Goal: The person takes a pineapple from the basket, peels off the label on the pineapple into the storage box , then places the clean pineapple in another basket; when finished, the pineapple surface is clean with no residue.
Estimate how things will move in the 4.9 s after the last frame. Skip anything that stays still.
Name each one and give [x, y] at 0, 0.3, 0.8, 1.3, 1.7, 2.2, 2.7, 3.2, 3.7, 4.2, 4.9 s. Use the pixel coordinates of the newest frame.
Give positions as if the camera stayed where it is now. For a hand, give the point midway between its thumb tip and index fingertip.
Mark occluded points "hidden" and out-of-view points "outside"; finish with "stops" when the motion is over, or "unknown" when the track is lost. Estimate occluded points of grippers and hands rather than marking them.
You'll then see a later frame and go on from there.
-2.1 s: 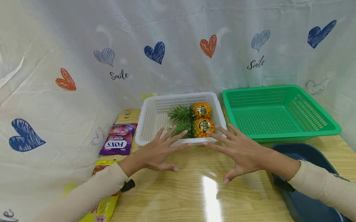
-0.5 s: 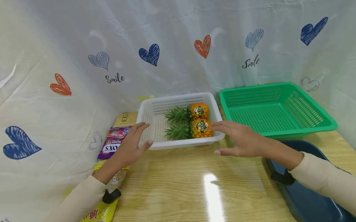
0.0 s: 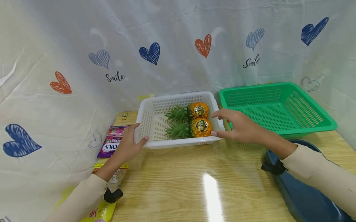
right hand: [210, 126] [207, 121] [198, 112] [193, 107] [192, 105] [191, 104] [191, 105] [191, 108] stops

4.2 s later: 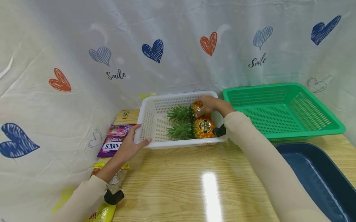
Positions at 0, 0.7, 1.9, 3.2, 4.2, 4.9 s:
small orange pineapple with green crown: [194, 111] [194, 111] [194, 111] [195, 107] [199, 100] [203, 118]
round black and yellow label sticker: [199, 109] [198, 109] [198, 108] [200, 103] [209, 97] [217, 115]
right hand: [193, 109] [191, 110] [192, 110] [193, 105] [200, 97] [205, 115]

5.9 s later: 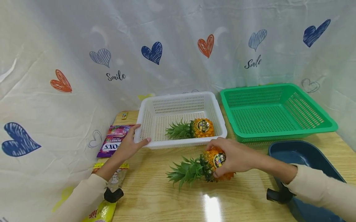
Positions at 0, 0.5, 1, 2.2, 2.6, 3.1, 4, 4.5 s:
left hand: [143, 131] [143, 131] [143, 130] [140, 127] [176, 150] [196, 163] [196, 169] [194, 168]
right hand: [208, 163] [208, 165] [206, 162] [208, 161] [207, 162] [207, 163] [207, 163] [214, 155]

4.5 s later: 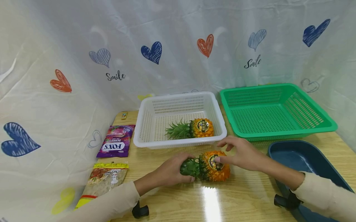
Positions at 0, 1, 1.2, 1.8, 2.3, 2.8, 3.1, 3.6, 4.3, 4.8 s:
round black and yellow label sticker: [216, 162] [216, 163] [216, 162] [216, 161] [216, 159] [219, 154] [222, 153] [237, 153] [259, 151] [276, 153]
right hand: [214, 154] [216, 161] [217, 161] [217, 160] [216, 158] [219, 152] [224, 152] [239, 152] [262, 150] [278, 149]

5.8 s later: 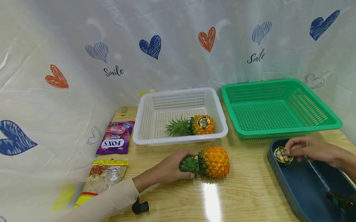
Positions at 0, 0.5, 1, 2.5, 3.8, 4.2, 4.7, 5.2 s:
right hand: [285, 152] [283, 155] [281, 154] [266, 146] [210, 155] [205, 159] stops

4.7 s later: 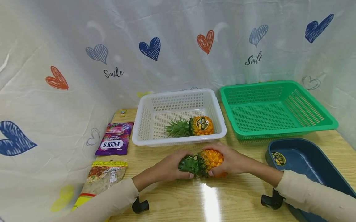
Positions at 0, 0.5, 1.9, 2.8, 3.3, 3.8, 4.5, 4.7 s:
small orange pineapple with green crown: [204, 163] [204, 163] [238, 155] [257, 127] [263, 116] [271, 103] [271, 100] [270, 100]
left hand: [193, 166] [193, 166] [179, 146] [173, 142] stops
right hand: [204, 161] [205, 161] [240, 148] [261, 121] [266, 110] [275, 97] [275, 93] [273, 94]

